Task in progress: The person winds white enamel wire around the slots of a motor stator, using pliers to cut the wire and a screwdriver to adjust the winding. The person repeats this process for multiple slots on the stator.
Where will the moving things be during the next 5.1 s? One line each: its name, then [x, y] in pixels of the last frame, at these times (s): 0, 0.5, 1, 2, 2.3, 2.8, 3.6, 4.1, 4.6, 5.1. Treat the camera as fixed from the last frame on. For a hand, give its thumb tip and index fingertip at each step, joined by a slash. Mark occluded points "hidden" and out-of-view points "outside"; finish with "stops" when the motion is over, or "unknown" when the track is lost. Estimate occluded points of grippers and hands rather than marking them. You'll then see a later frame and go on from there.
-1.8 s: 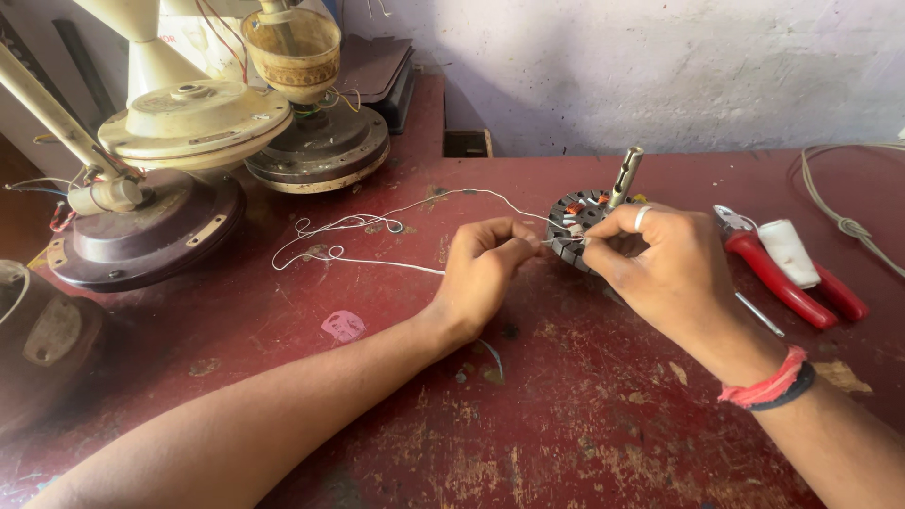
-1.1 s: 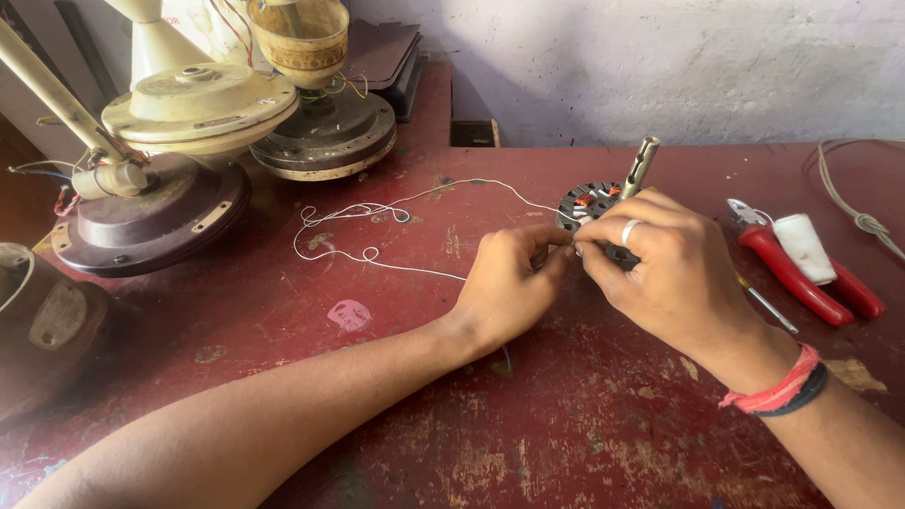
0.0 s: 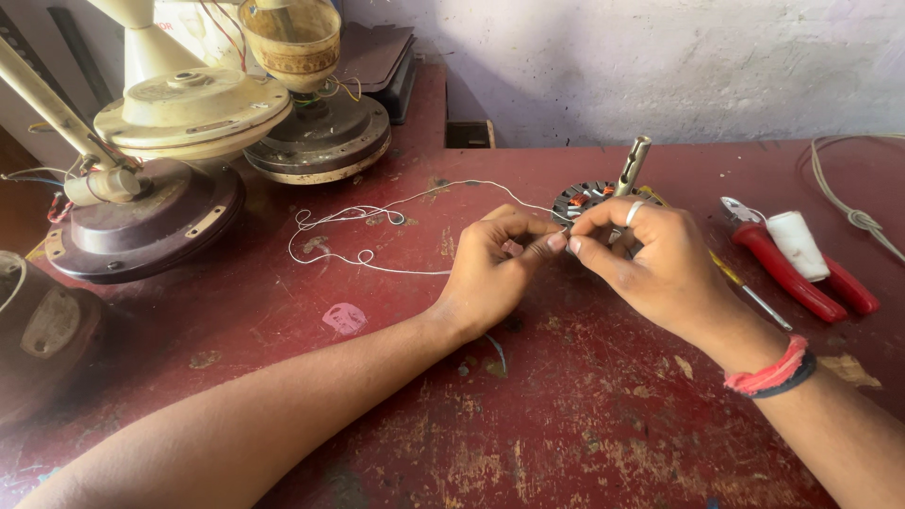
left hand: [562, 244]/[563, 238] [563, 245]/[566, 235] [556, 240]/[556, 227] [553, 235]/[552, 232] [561, 240]/[558, 235] [561, 241]/[556, 236] [528, 231]/[526, 232] [546, 220]/[565, 240] [531, 207]/[523, 242] [542, 219]/[526, 234]
right hand: [577, 245]/[574, 229] [577, 243]/[580, 237] [572, 247]/[576, 234] [575, 250]/[573, 234] [573, 249]/[572, 232] [582, 245]/[592, 236] [589, 245]/[599, 238] [585, 248]/[590, 234] [566, 270]/[580, 260] [571, 262]/[583, 251]

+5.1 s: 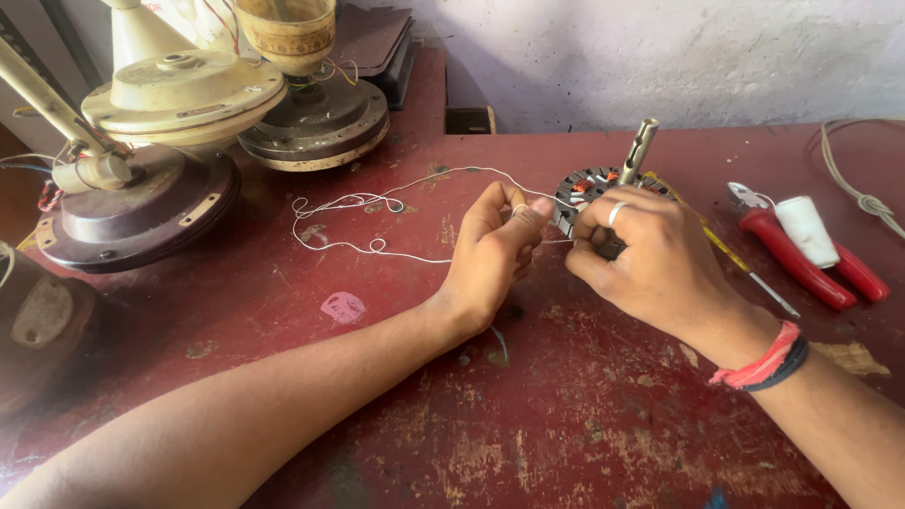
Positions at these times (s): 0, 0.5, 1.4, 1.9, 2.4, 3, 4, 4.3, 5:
red-handled cutting pliers: [795, 247] [795, 247] [795, 247] [795, 247] [798, 245] [722, 152] [594, 205] [598, 203] [608, 200]
white thread spool: [806, 232] [806, 232] [814, 213] [702, 297] stops
left hand: [544, 206]/[529, 221] [573, 239]/[565, 235] [553, 230]/[567, 226] [562, 231]/[566, 230] [554, 227]/[562, 226] [525, 199]/[534, 198] [545, 199]/[549, 204] stops
right hand: [574, 249]/[587, 238] [584, 232]/[595, 227] [769, 211]/[793, 182] [702, 255]/[727, 237] [758, 260]/[808, 223] [736, 197]/[700, 162] [651, 230]/[634, 167] [649, 225]/[632, 169] [648, 222]/[626, 174]

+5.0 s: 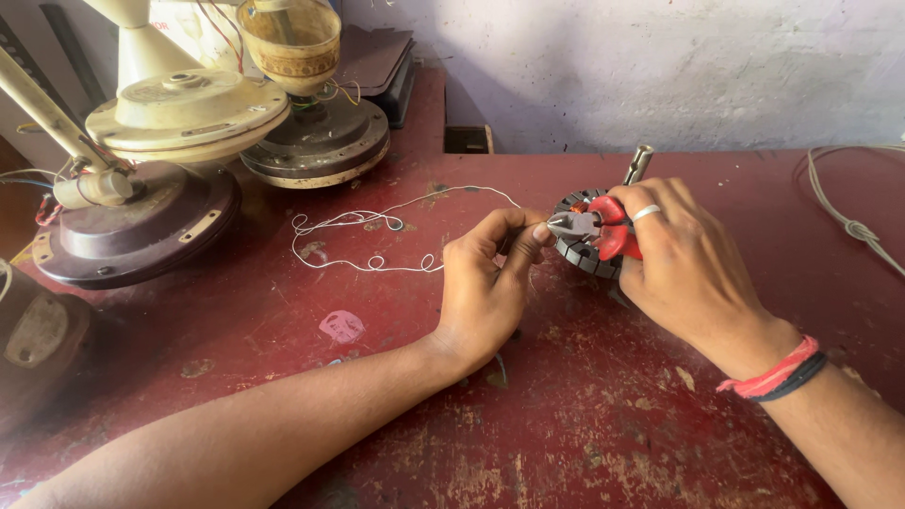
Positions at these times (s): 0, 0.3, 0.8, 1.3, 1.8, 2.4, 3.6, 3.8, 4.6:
red-handled cutting pliers: [608, 229] [609, 230] [607, 243] [608, 256] [619, 239] [621, 247] [775, 259] [805, 262] [805, 262]
left hand: [544, 227]/[547, 230] [546, 229]/[550, 231] [552, 234]/[552, 236] [553, 231]/[552, 234] [564, 247]/[560, 237] [560, 245]/[553, 241] [555, 240]/[552, 239] [555, 243]/[551, 240] [563, 250]/[563, 251]
right hand: [643, 244]/[622, 197] [639, 248]/[621, 205] [597, 247]/[607, 219] [608, 273]/[595, 236] [636, 251]/[622, 215] [624, 252]/[618, 233] [704, 207]/[725, 178] [592, 242]/[583, 209] [615, 225]/[615, 212]

